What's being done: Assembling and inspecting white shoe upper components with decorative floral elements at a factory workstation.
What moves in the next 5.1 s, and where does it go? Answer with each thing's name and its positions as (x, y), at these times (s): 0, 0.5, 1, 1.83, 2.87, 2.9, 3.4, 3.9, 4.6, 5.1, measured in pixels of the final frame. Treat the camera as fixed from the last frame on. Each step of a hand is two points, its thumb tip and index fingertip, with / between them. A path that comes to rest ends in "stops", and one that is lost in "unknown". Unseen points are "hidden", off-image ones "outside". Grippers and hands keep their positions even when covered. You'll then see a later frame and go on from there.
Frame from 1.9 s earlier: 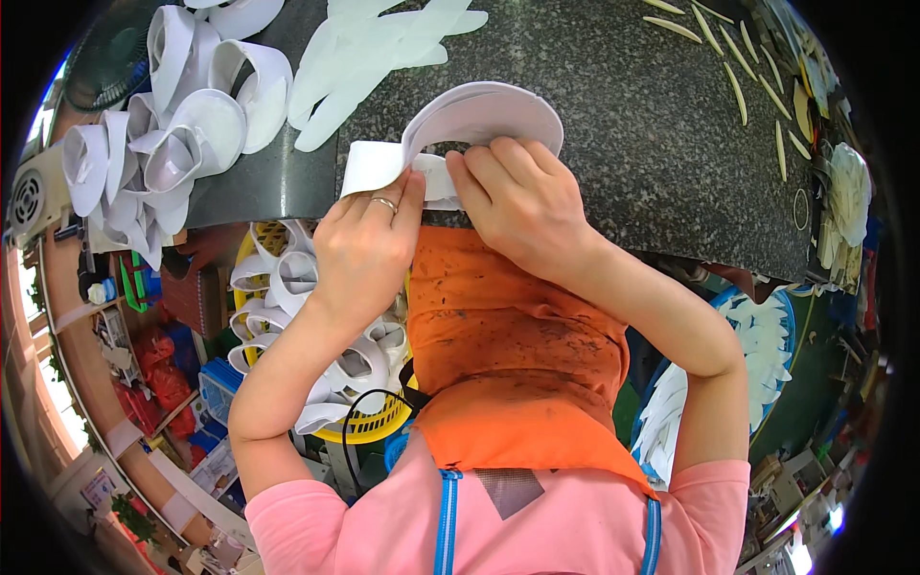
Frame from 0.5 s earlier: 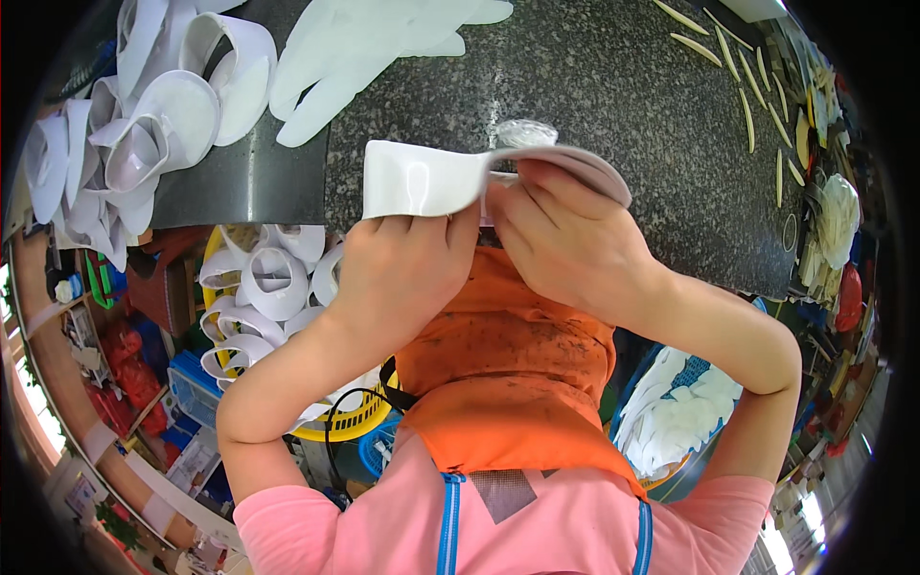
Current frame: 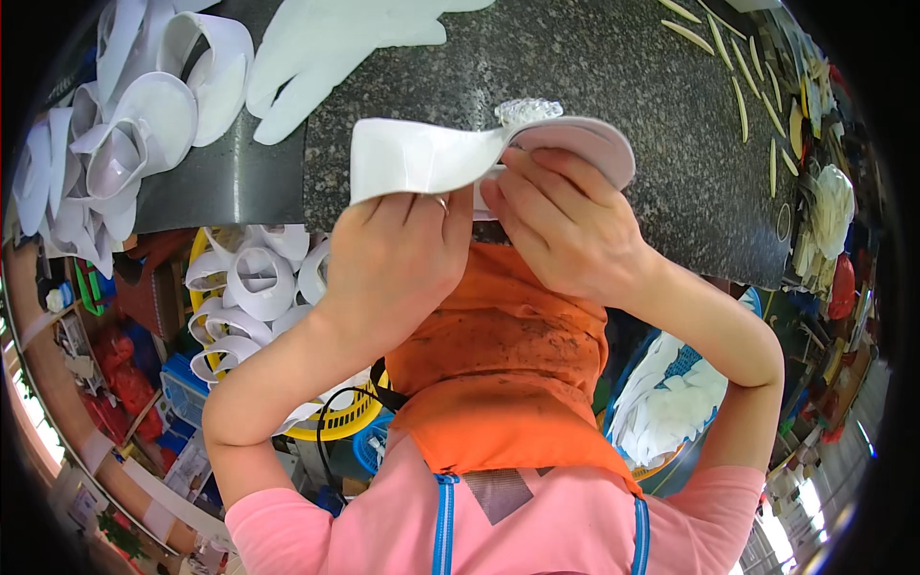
white shoe upper with rhinestone bow: (486, 151) (499, 152) (451, 135) (440, 101) (414, 163) (415, 164) (398, 141) (428, 189) (507, 108) (508, 130)
left hand: (433, 221)/(461, 174) (433, 224)/(478, 173) (387, 210)/(400, 176) (389, 179)/(392, 169) (367, 226)/(380, 204) (365, 220)/(378, 198) (363, 253)/(362, 246) (374, 243)/(381, 223) (434, 216)/(455, 184) (447, 232)/(465, 200)
right hand: (528, 230)/(515, 196) (544, 251)/(525, 210) (467, 224)/(446, 173) (453, 206)/(455, 200) (466, 230)/(448, 195) (463, 227)/(446, 193) (427, 226)/(418, 215) (414, 209)/(404, 175) (607, 234)/(599, 195) (531, 234)/(512, 179)

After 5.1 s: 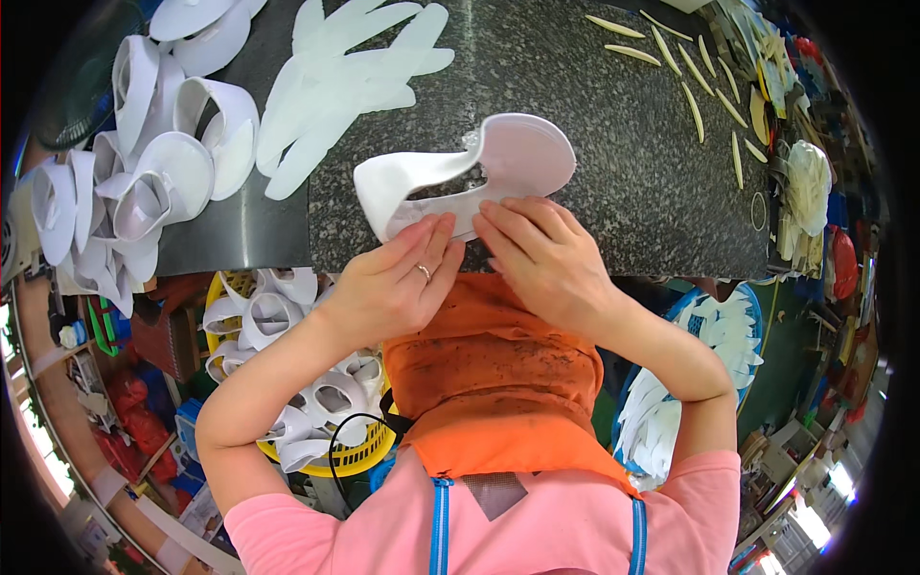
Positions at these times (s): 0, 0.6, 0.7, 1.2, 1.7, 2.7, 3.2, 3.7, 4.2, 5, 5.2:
white shoe upper with rhinestone bow: (474, 172) (484, 149) (492, 161) (452, 169) (461, 103) (480, 131) (461, 154) (473, 143) (482, 143) (504, 162) (492, 154)
left hand: (431, 267)/(445, 238) (437, 246)/(453, 225) (429, 234)/(438, 220) (458, 252)/(476, 209) (489, 182)/(499, 130) (462, 210)/(476, 190) (482, 239)/(475, 226) (505, 209)/(494, 200) (511, 208)/(506, 191) (504, 221)/(516, 195) (485, 210)/(505, 179)
right hand: (506, 262)/(482, 215) (551, 240)/(530, 202) (558, 231)/(548, 180) (506, 175)/(487, 165) (533, 173)/(529, 163) (551, 219)/(546, 205) (535, 215)/(542, 215) (534, 210)/(534, 201) (549, 203)/(545, 186) (552, 220)/(550, 205) (550, 215)/(548, 203)

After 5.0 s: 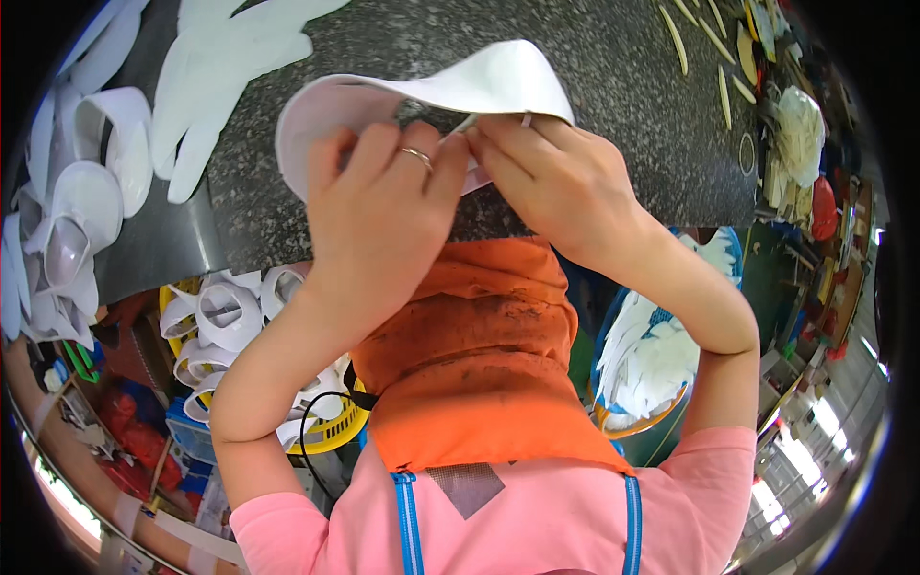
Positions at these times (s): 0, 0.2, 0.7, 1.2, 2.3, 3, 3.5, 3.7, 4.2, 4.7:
white shoe upper with rhinestone bow: (428, 103) (411, 96) (376, 108) (431, 138) (467, 98) (492, 149) (511, 200) (522, 215) (534, 225) (566, 168)
left hand: (435, 175)/(447, 142) (411, 165)/(431, 124) (391, 182)/(421, 146) (427, 249)/(416, 182) (504, 247)/(477, 257) (483, 306)/(477, 294) (474, 314)/(431, 321) (473, 308)/(452, 312) (490, 318)/(465, 317) (437, 295)/(470, 302)
right hand: (497, 167)/(493, 149) (493, 160)/(490, 146) (499, 167)/(490, 145) (500, 201)/(478, 171) (565, 99)/(502, 93) (546, 274)/(502, 247) (524, 323)/(524, 294) (520, 311)/(509, 248) (505, 295)/(496, 222) (524, 309)/(529, 312)

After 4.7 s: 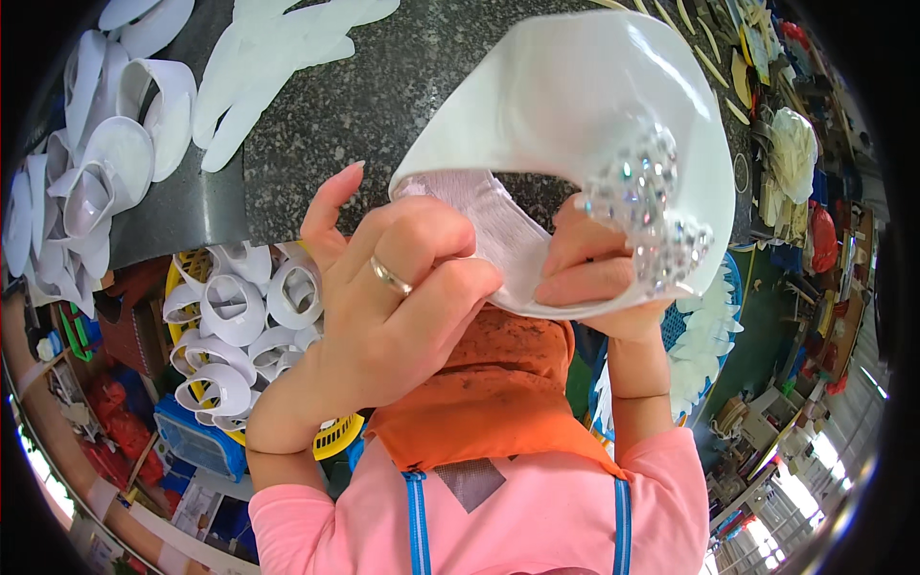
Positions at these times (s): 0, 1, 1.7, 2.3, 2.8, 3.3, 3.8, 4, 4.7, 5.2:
white shoe upper with rhinestone bow: (575, 165) (573, 167) (472, 168) (446, 149) (485, 257) (499, 252) (502, 233) (490, 236) (475, 143) outside
left hand: (452, 278)/(484, 277) (474, 286)/(486, 292) (389, 219)/(440, 198) (439, 195)/(435, 172) (499, 222)/(492, 214) (454, 266)/(445, 228) (438, 244)/(437, 213) (440, 248)/(441, 214) (302, 113)/(381, 121) outside
right hand: (533, 296)/(538, 296) (539, 260)/(547, 258) (586, 191)/(545, 144) (481, 268)/(505, 251) (432, 164)/(510, 177) (434, 174)/(485, 186) (510, 221)/(512, 209) (519, 246)/(494, 211) (545, 81)/(498, 88) outside

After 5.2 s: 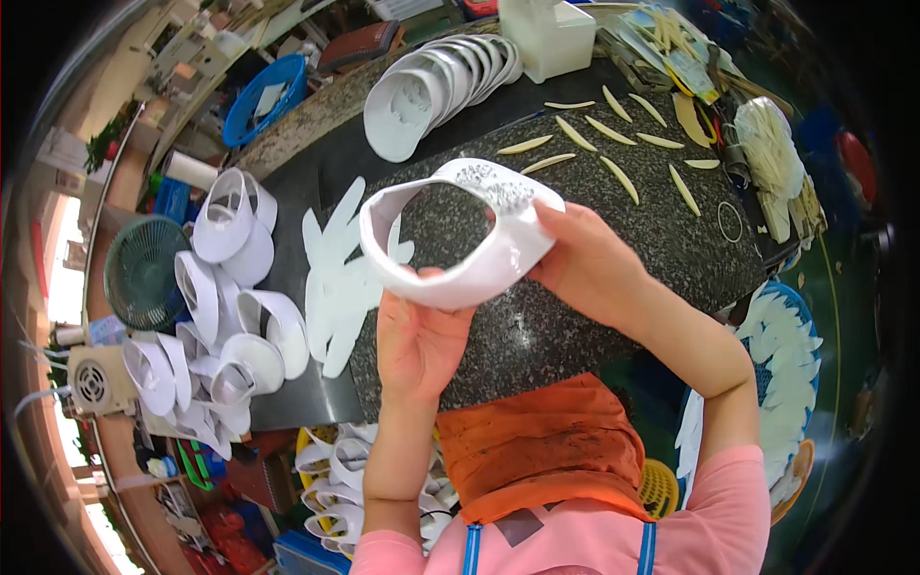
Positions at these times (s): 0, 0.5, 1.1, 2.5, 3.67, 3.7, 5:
white shoe upper with rhinestone bow: (460, 230) (349, 188) (414, 104) (420, 111) (467, 339) (468, 342) (460, 343)
left hand: (395, 302)/(415, 267) (320, 212)/(313, 177) (462, 65)/(455, 70) (399, 92)/(404, 90) (455, 314)/(431, 308) (450, 316)/(426, 313) (430, 328)/(457, 302)
right hand: (541, 184)/(499, 198) (540, 175)/(512, 206) (568, 233)/(557, 253) (432, 71)/(429, 56) (481, 289)/(510, 286) (481, 294)/(512, 292) (509, 255)/(497, 268)

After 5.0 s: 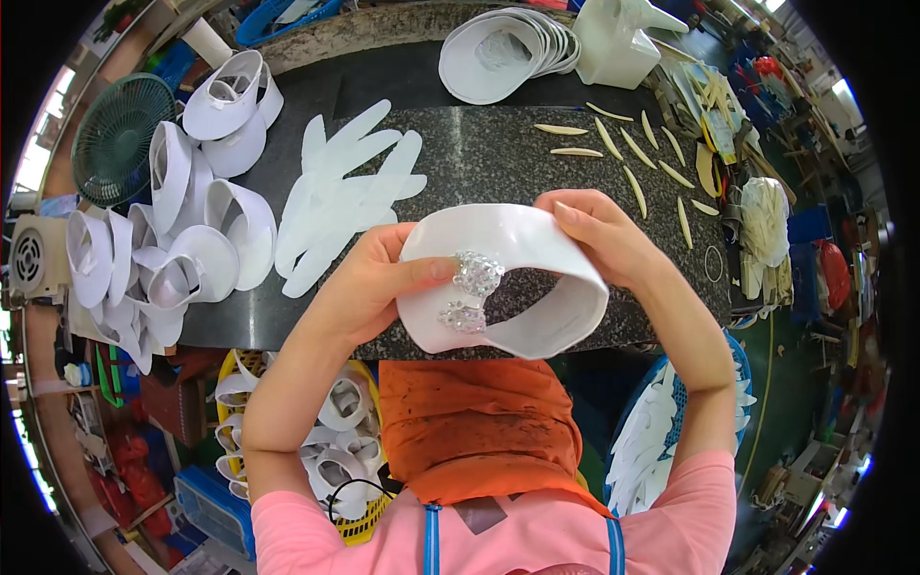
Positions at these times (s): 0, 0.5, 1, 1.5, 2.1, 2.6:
white shoe upper with rhinestone bow: (500, 276) (475, 226) (439, 201) (474, 64) (460, 47) (460, 47)
left hand: (448, 258)/(470, 243) (446, 265)/(475, 243) (416, 247)/(426, 227) (360, 201)/(354, 171) (232, 91)/(235, 67) (243, 92)/(249, 67)
right hand: (544, 211)/(518, 222) (526, 175)/(505, 179) (532, 211)/(504, 212) (526, 96)/(497, 72) (516, 85)/(499, 68) (287, 127)/(293, 82)

